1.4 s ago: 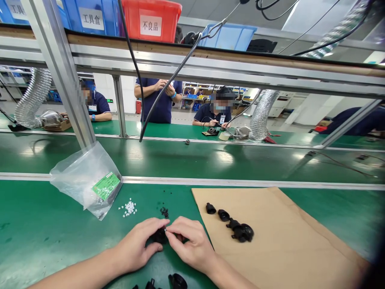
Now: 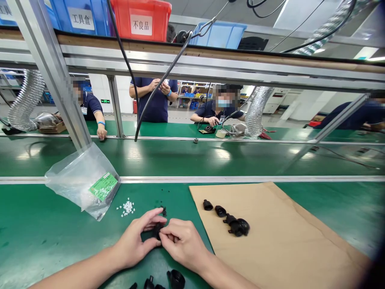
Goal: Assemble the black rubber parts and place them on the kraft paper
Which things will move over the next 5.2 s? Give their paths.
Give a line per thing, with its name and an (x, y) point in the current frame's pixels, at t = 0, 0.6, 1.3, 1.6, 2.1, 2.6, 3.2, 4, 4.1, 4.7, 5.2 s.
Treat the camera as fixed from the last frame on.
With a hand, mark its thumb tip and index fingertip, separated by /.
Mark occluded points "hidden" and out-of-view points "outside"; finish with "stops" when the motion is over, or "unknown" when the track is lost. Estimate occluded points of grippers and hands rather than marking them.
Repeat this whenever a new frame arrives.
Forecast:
black rubber part: (158, 231) (160, 229) (156, 223) (158, 223) (159, 225) (161, 224) (204, 204) (209, 205) stops
left hand: (159, 242)/(163, 211) (159, 236)/(161, 207) (158, 228)/(163, 224) (157, 229)/(163, 224) (158, 230)/(164, 227) (159, 229)/(166, 222) (133, 197)/(139, 198) (127, 194)/(126, 202) (132, 196)/(131, 203) (161, 219)/(158, 226) (162, 222)/(159, 229)
right hand: (164, 232)/(163, 243) (161, 229)/(161, 237) (163, 228)/(161, 233) (163, 228)/(161, 231) (163, 228)/(166, 238) (164, 226)/(170, 237) (207, 205)/(207, 210) (172, 212)/(162, 201) (172, 211)/(164, 201) (169, 218)/(167, 224) (165, 221)/(160, 226)

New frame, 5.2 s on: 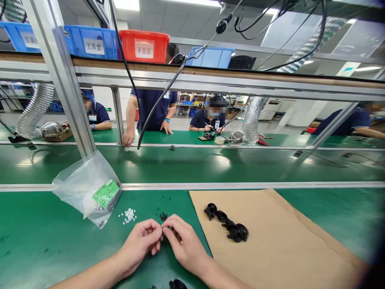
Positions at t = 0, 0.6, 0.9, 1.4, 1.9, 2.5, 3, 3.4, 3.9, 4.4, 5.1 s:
left hand: (164, 228)/(161, 236) (162, 229)/(157, 238) (165, 231)/(161, 240) (138, 282)/(140, 288) (165, 243)/(162, 228) (166, 247)/(162, 228) (168, 250)/(160, 233) (166, 247)/(160, 229) (163, 234)/(164, 226) (159, 237)/(164, 236) (162, 235)/(165, 228)
right hand: (166, 228)/(162, 233) (164, 237)/(154, 234) (165, 234)/(159, 235) (169, 231)/(167, 237) (168, 233)/(166, 237) (166, 237)/(163, 243) (165, 236)/(164, 247) (164, 235)/(162, 237) (165, 233)/(164, 234) (164, 235)/(166, 239) (165, 232)/(166, 238)

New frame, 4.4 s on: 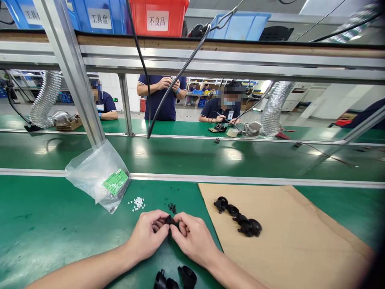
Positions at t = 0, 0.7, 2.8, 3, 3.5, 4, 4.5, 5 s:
black rubber part: (170, 221) (171, 219) hidden hidden (219, 210) stops
tiny white plastic piece: hidden hidden hidden hidden hidden hidden (174, 226) (168, 220)

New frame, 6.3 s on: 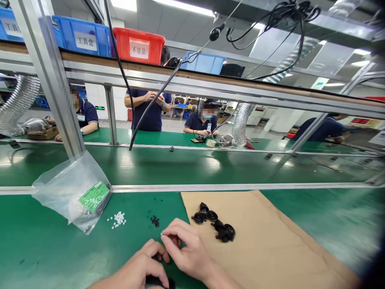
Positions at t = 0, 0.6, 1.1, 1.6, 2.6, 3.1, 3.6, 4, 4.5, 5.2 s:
black rubber part: (153, 280) (152, 234) (152, 244) (152, 242) (150, 235) (150, 236) (151, 235) (151, 237) (152, 230) (158, 242)
left hand: outside (155, 244)/(154, 228) (156, 257)/(157, 235) (157, 254)/(156, 230) (152, 241)/(155, 224) (153, 243)/(154, 220) (155, 243)/(155, 220) (154, 247)/(155, 222) (152, 236)/(153, 216) (154, 237)/(156, 233)
right hand: (167, 237)/(164, 240) (160, 241)/(159, 246) (159, 243)/(155, 251) (158, 243)/(155, 251) (154, 238)/(152, 241) (155, 241)/(155, 247) (155, 238)/(152, 239) (154, 240)/(156, 249) (155, 239)/(153, 230) (154, 249)/(154, 240)

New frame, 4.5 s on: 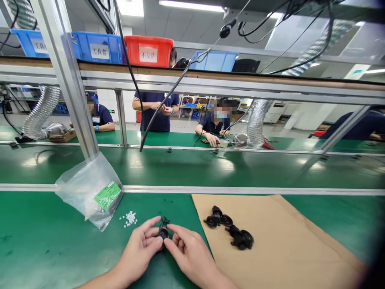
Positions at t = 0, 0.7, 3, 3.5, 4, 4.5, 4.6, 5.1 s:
black rubber part: (163, 233) (170, 246) (220, 221) stops
left hand: (164, 239)/(164, 219) (165, 240)/(167, 236) unknown
right hand: (167, 242)/(164, 233) (165, 252)/(165, 243) (176, 223)/(169, 213) (177, 226)/(168, 223) (173, 221)/(169, 224) (178, 222)/(176, 229) (178, 224)/(176, 230) (172, 228)/(172, 236)

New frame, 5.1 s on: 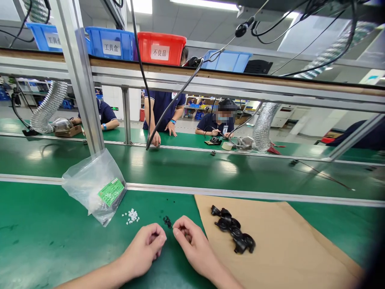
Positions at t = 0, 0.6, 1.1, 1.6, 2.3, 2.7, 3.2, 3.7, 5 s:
black rubber part: hidden hidden hidden hidden outside (165, 246) (167, 236) (166, 234) (169, 231)
tiny white plastic piece: hidden hidden (164, 232) (162, 232) (170, 232) (173, 231) hidden hidden hidden
left hand: (166, 235)/(162, 244) (169, 234)/(164, 243) (167, 228)/(160, 239) (166, 227)/(160, 239) outside (171, 258)/(172, 245) (168, 231)/(168, 242) (169, 236)/(170, 238) (171, 237)/(169, 227)
right hand: (175, 227)/(175, 235) (170, 236)/(167, 241) (170, 240)/(159, 235) (169, 242)/(160, 239) (174, 233)/(171, 237) (177, 234)/(174, 238) (173, 239)/(168, 242) (172, 237)/(168, 242) (173, 234)/(170, 234)

